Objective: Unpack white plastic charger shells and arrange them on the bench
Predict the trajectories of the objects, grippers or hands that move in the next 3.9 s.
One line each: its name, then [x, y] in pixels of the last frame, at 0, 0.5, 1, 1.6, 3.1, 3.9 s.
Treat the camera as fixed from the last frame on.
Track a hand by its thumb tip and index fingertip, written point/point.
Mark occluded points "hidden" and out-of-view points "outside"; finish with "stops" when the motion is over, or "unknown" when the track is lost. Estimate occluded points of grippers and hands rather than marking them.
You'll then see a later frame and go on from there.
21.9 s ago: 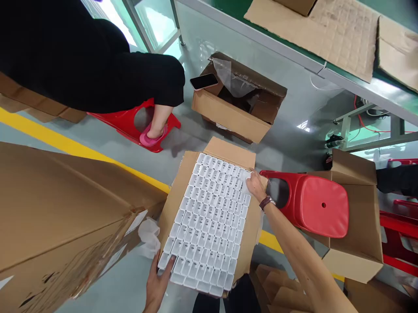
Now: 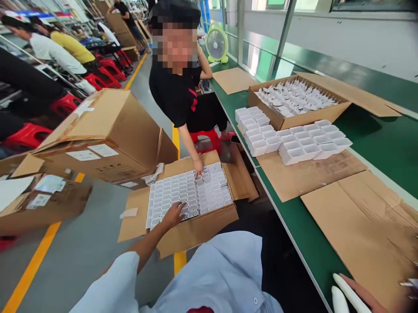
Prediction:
bunch of white charger shells: [186, 209] [186, 209] [187, 209] [301, 187] [348, 163] [348, 163]
left hand: [185, 213]/[188, 204] [182, 218]/[192, 214] [185, 215]/[189, 218] [287, 189]/[297, 200] [258, 152]/[262, 156] [203, 202]/[205, 203]

